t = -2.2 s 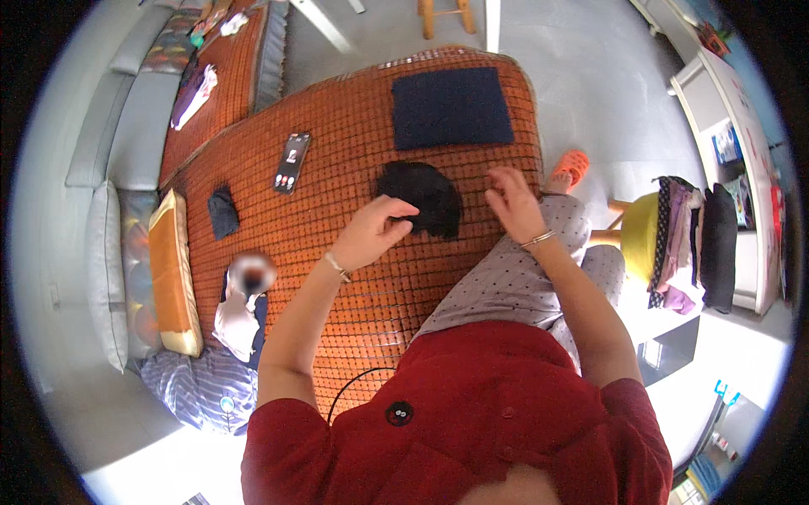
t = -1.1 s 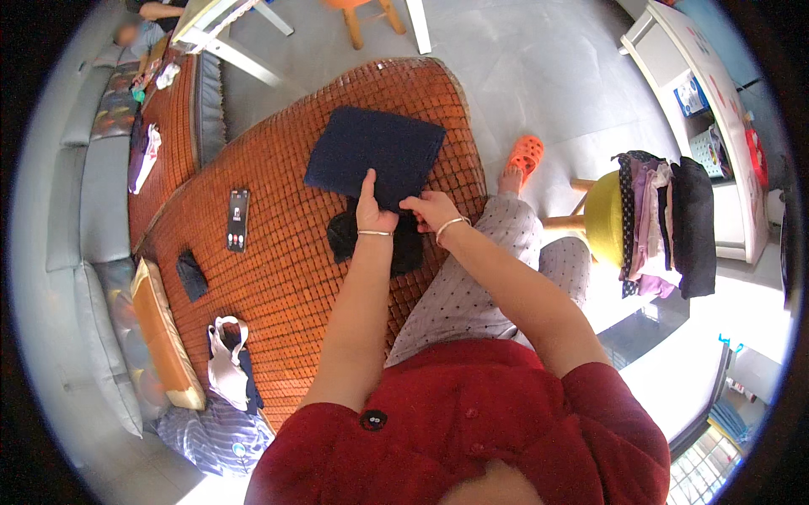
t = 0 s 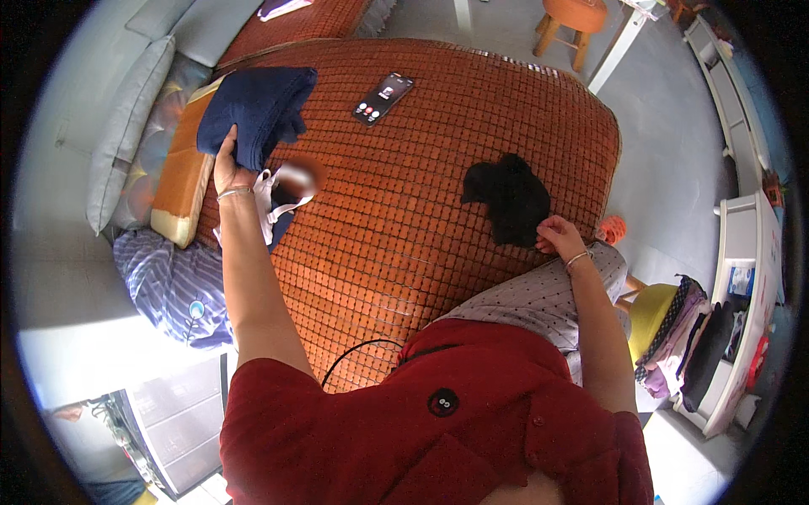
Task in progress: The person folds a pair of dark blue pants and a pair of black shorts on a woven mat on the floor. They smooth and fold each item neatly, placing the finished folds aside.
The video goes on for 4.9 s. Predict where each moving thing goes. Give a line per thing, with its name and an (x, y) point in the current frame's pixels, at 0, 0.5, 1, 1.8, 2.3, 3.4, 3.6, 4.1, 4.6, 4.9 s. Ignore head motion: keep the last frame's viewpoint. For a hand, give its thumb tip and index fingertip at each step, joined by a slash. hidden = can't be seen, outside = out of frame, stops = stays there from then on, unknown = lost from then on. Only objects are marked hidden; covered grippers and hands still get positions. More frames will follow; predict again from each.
folded dark blue pants: (257, 111) (299, 156) (309, 160) stops
black shorts: (507, 198) (507, 198) (507, 198) (500, 200) (528, 199) (517, 203) (532, 208) (659, 258) (682, 213) (647, 222)
small dark gray garment: (291, 128) (291, 128) (289, 95) (322, 72) (381, 218) stops
left hand: (232, 128)/(240, 121) (284, 184)/(287, 181) (307, 117)/(297, 105) (283, 112)/(285, 99) (446, 209)/(446, 200) (461, 210)/(446, 188) (506, 198)/(500, 183) (721, 171)/(713, 165) (648, 141)/(637, 114) (587, 219)/(576, 197)
right hand: (538, 225)/(540, 228) (541, 227)/(542, 230) (509, 213)/(513, 196) (503, 214)/(509, 194) (561, 200)/(551, 190) (558, 234)/(558, 222) (563, 229)/(562, 212) (712, 254)/(693, 211) (717, 261)/(717, 250) (661, 293)/(659, 283)

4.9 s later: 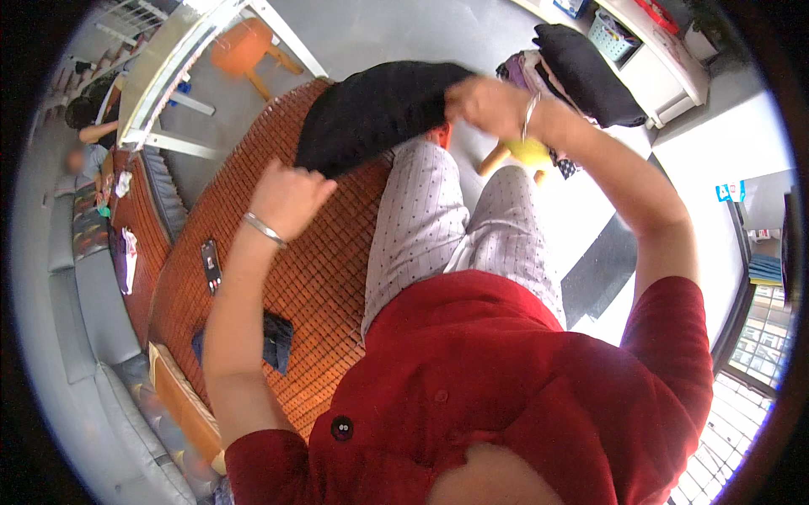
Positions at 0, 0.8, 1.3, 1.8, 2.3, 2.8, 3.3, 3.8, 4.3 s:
black shorts: (377, 114) (400, 183) (351, 63) (342, 23) (342, 56) (331, 107) (263, 104) (312, 193) (299, 205)
left hand: (334, 183)/(320, 181) (355, 154)/(361, 147) (199, 76)/(211, 59) (229, 64)/(244, 48) (209, 78)/(216, 63) (205, 119)/(218, 103) (187, 147)/(189, 139) (260, 246)/(256, 240) (339, 277)/(317, 245)
right hand: (468, 119)/(458, 117) (435, 223)/(420, 210) (469, 37)/(472, 28) outside outside (407, 7)/(443, 1) (327, 40)/(336, 31) (371, 238)/(366, 236) (344, 268)/(332, 266)

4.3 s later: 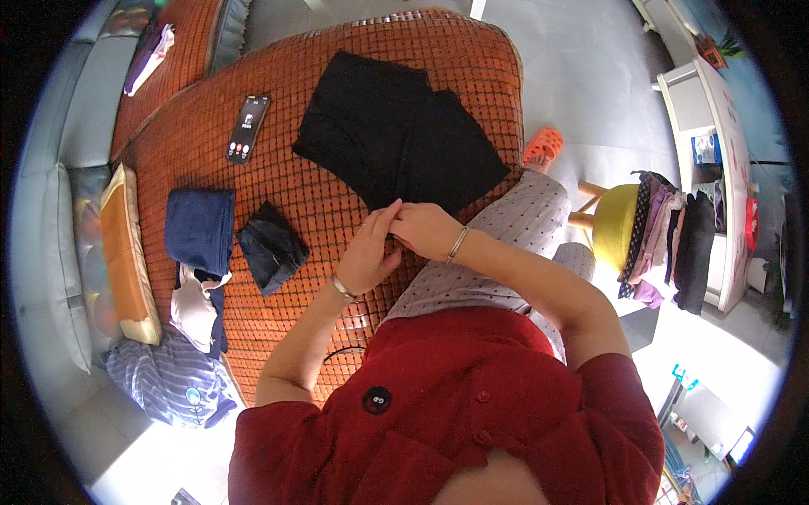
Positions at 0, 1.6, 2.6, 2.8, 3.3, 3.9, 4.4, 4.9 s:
black shorts: (397, 139) (414, 185) (394, 171) (394, 170) (380, 144) (376, 146) (374, 138) (374, 138)
left hand: (390, 242)/(396, 199) (331, 181)/(317, 162) (397, 276)/(403, 254) (385, 275)/(388, 260) (312, 178)/(307, 169) (310, 176)/(301, 163) (311, 170)/(291, 154) (374, 190)/(344, 161)
right hand: (398, 234)/(387, 225) (416, 117)/(395, 98) (495, 218)/(500, 206) (498, 203)/(505, 196) (420, 96)/(423, 90) (398, 83)/(408, 75) (404, 67)/(409, 50) (420, 144)/(418, 111)

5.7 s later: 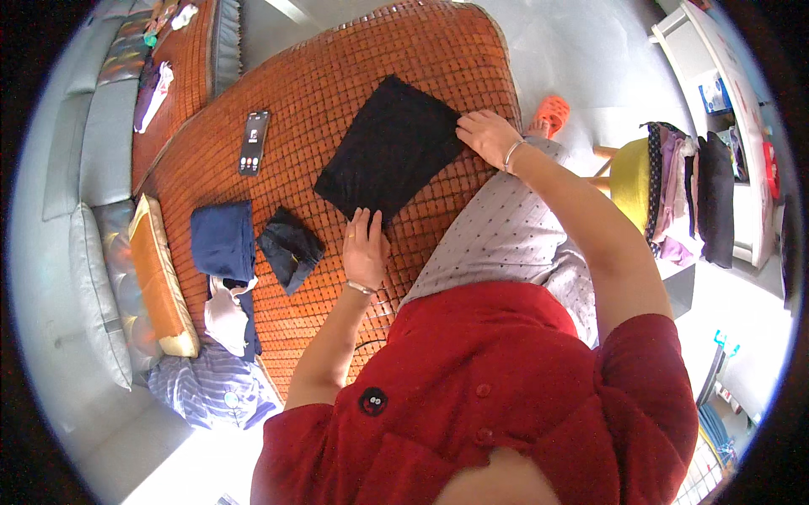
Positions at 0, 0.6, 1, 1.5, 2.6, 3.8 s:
black shorts: (387, 149) (394, 143) (355, 38) (397, 129) (403, 140) (403, 140)
left hand: (380, 235)/(375, 210) (329, 181)/(328, 170) (272, 96)/(274, 80) (358, 200)/(361, 182) (367, 173)/(350, 148) (371, 214)/(369, 192)
right hand: (471, 139)/(459, 132) (460, 99)/(457, 96) (444, 10)/(432, 0) (489, 140)/(479, 135) (436, 125)/(427, 95) (489, 158)/(469, 143)

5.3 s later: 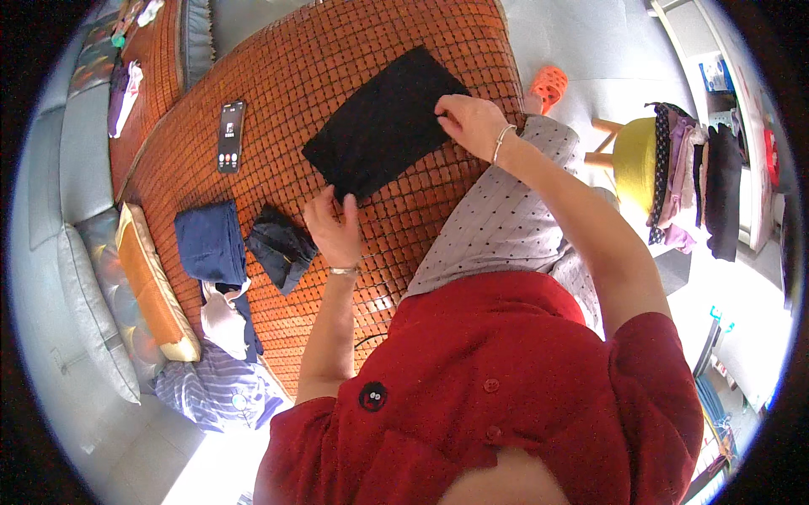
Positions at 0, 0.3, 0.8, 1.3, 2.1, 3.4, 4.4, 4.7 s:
black shorts: (383, 126) (391, 125) (389, 124) (385, 131) (390, 129) (379, 115) (386, 114) (403, 103)
left hand: (349, 196)/(335, 190) (336, 185)/(322, 191) (352, 208)/(351, 184) (357, 221)/(380, 194) (344, 208)/(347, 184) (330, 153)/(303, 148) (374, 155)/(353, 131) (423, 149)/(406, 120)
right hand: (441, 121)/(439, 113) (425, 157)/(413, 145) (477, 133)/(457, 104) (470, 129)/(452, 99) (479, 140)/(473, 129) (391, 123)/(378, 94) (426, 91)/(440, 75) (444, 68)/(454, 52)

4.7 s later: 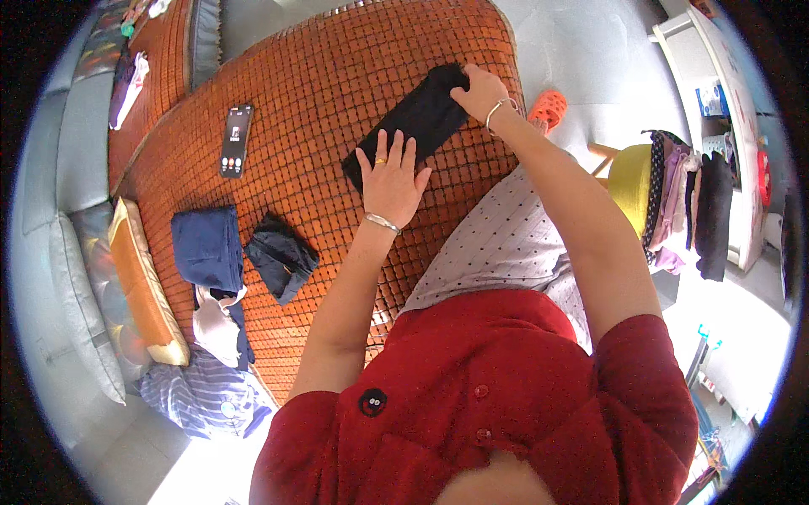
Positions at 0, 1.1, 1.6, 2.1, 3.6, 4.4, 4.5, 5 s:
black shorts: (411, 122) (404, 133) (385, 143) (387, 138) (387, 134) (401, 143) (397, 148) (385, 148)
left hand: (427, 168)/(411, 139) (390, 152)/(377, 127) (365, 171)/(335, 176) (402, 179)/(396, 152) (383, 165)/(393, 137) (386, 127)/(387, 119) (384, 127)/(385, 118) (349, 156)/(325, 147)
right hand: (451, 89)/(461, 74) (440, 141)/(438, 133) (403, 145)/(408, 125) (404, 136)/(406, 120) (403, 151)/(412, 135) (402, 139)/(411, 134) (398, 144)/(415, 129) (409, 139)/(417, 131)

